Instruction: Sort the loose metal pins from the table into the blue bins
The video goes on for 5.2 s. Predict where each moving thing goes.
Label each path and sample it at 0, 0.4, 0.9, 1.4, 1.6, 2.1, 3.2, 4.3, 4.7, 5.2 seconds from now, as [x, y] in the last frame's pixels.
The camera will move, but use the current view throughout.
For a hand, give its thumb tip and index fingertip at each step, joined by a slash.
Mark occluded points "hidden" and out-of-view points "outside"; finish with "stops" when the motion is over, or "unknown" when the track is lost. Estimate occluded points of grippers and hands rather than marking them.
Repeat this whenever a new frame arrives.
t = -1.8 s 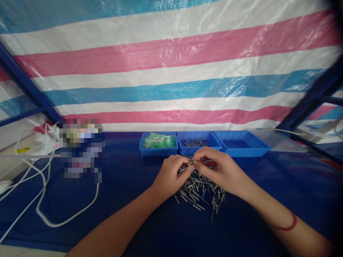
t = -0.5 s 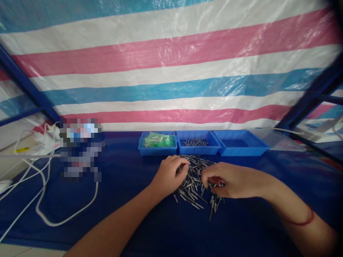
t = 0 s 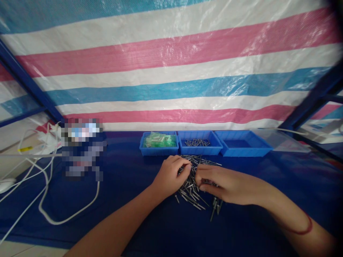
small metal pin: hidden [191, 165] [192, 161] [192, 160] [190, 158] [204, 142] hidden hidden hidden hidden
left hand: [189, 167]/[192, 169] [195, 170]/[194, 172] [194, 168]/[195, 169] [192, 166]/[192, 167] [189, 163]/[189, 163] [190, 168]/[193, 165] [187, 168]/[191, 168] [195, 172]/[197, 171] [194, 169]/[193, 171] [189, 163]/[190, 165]
right hand: [203, 186]/[204, 191] [197, 166]/[194, 170] [194, 162]/[194, 161] [196, 163]/[192, 163] [197, 161]/[193, 163] [210, 143]/[210, 143] [202, 185]/[203, 190] [194, 161]/[195, 166] [191, 163]/[194, 166] [195, 161]/[191, 163]

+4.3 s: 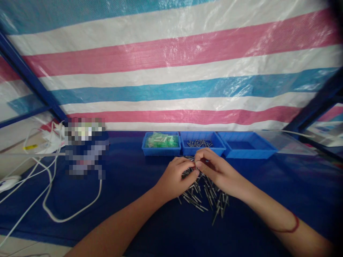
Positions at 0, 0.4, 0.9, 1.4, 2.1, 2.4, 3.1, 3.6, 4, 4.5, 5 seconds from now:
small metal pin: hidden hidden hidden hidden hidden hidden hidden [198, 162] [196, 164] [192, 159] [202, 143]
left hand: [197, 173]/[199, 171] [196, 170]/[195, 172] [192, 164]/[192, 166] [193, 168]/[196, 169] [193, 170]/[196, 172] [193, 170]/[196, 172] [203, 184]/[204, 185] [202, 177]/[199, 168] [195, 168]/[198, 166] [191, 163]/[192, 162] [187, 160]/[189, 151]
right hand: [197, 162]/[197, 167] [194, 164]/[197, 167] [197, 162]/[193, 164] [212, 143]/[213, 143] [218, 178]/[212, 181] [210, 191]/[206, 191] [206, 182]/[204, 186] [197, 162]/[196, 166] [195, 162]/[196, 171] [196, 163]/[196, 164] [206, 146]/[205, 145]

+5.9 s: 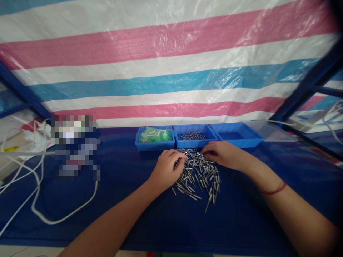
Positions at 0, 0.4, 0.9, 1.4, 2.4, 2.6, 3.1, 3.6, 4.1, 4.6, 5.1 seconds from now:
small metal pin: hidden hidden hidden [185, 152] [187, 147] [196, 132] hidden hidden hidden hidden hidden
left hand: [183, 161]/[188, 160] [184, 162]/[189, 162] [184, 162]/[188, 161] [182, 155]/[183, 153] [181, 154]/[182, 146] [184, 156]/[186, 149] [177, 156]/[182, 152] [172, 158]/[174, 157] [197, 188]/[181, 156] unknown
right hand: [208, 155]/[203, 158] [206, 158]/[208, 161] [200, 159]/[203, 160] [186, 157]/[187, 157] [194, 149]/[191, 147] [200, 134]/[198, 132] [203, 160]/[199, 165] [184, 170]/[181, 173] [182, 171]/[182, 173] [182, 172]/[178, 174] [182, 169]/[180, 171]

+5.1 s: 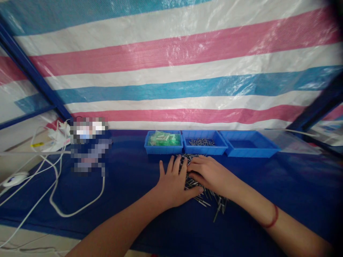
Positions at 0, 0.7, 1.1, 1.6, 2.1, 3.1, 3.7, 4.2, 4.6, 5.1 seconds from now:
small metal pin: hidden hidden hidden hidden hidden hidden hidden [193, 159] [192, 157] [203, 138]
right hand: [191, 174]/[189, 175] [194, 174]/[191, 172] [198, 166]/[194, 167] [195, 164]/[191, 164] [195, 162]/[192, 162] [204, 157]/[201, 158] [200, 172]/[199, 176] [193, 163]/[194, 162] [196, 160]/[193, 160] [208, 142]/[205, 144]

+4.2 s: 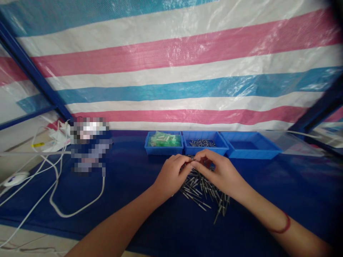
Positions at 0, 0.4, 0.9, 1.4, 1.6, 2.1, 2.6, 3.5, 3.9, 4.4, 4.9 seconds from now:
small metal pin: [193, 160] [192, 158] [203, 139] hidden hidden hidden hidden hidden hidden hidden hidden
small metal pin: hidden hidden hidden hidden hidden hidden hidden [190, 161] [194, 162] [196, 147] hidden
left hand: [194, 165]/[193, 167] [193, 163]/[192, 165] [190, 161]/[190, 159] [186, 176]/[191, 177] [183, 183]/[186, 184] [189, 200]/[186, 184] [187, 193]/[185, 183] [193, 166]/[192, 165] [194, 167]/[194, 168] [191, 161]/[189, 162] [173, 169]/[174, 171]
right hand: [194, 164]/[194, 163] [196, 161]/[193, 161] [208, 143]/[205, 145] [208, 165]/[210, 172] [198, 177]/[195, 180] [189, 180]/[187, 183] [191, 180]/[190, 184] [196, 162]/[196, 165] [198, 164]/[195, 165] [202, 151]/[198, 152] [197, 166]/[192, 168]

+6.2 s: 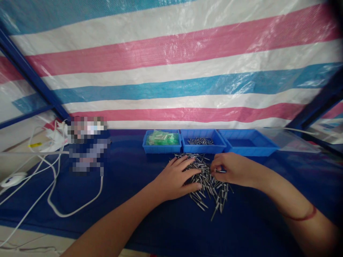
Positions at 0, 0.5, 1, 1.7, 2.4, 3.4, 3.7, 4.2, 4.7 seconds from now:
small metal pin: hidden hidden hidden [196, 167] [191, 161] hidden hidden hidden hidden
right hand: [217, 173]/[218, 179] [213, 173]/[214, 177] [211, 171]/[209, 172] [202, 168]/[196, 170] [195, 162]/[193, 162] [204, 161]/[198, 161] [199, 171]/[195, 171] [206, 169]/[198, 164] [214, 176]/[208, 165]

